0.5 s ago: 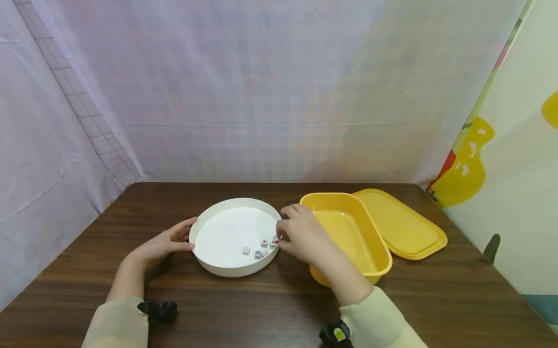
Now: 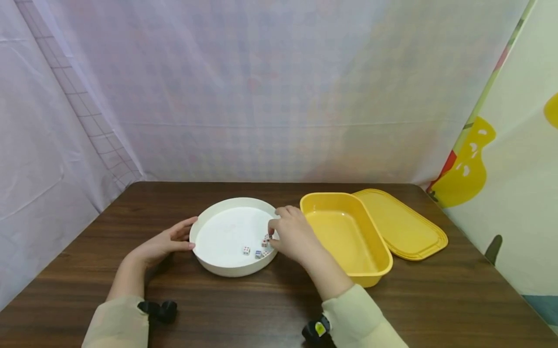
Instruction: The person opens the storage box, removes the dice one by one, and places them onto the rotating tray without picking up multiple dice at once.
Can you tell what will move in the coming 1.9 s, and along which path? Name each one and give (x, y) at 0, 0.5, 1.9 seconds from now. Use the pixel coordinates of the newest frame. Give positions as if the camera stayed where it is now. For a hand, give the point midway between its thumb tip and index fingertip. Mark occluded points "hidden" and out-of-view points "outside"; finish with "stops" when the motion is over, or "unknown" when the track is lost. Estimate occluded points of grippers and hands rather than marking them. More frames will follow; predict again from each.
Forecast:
right hand: (279, 237) (274, 233) (278, 223)

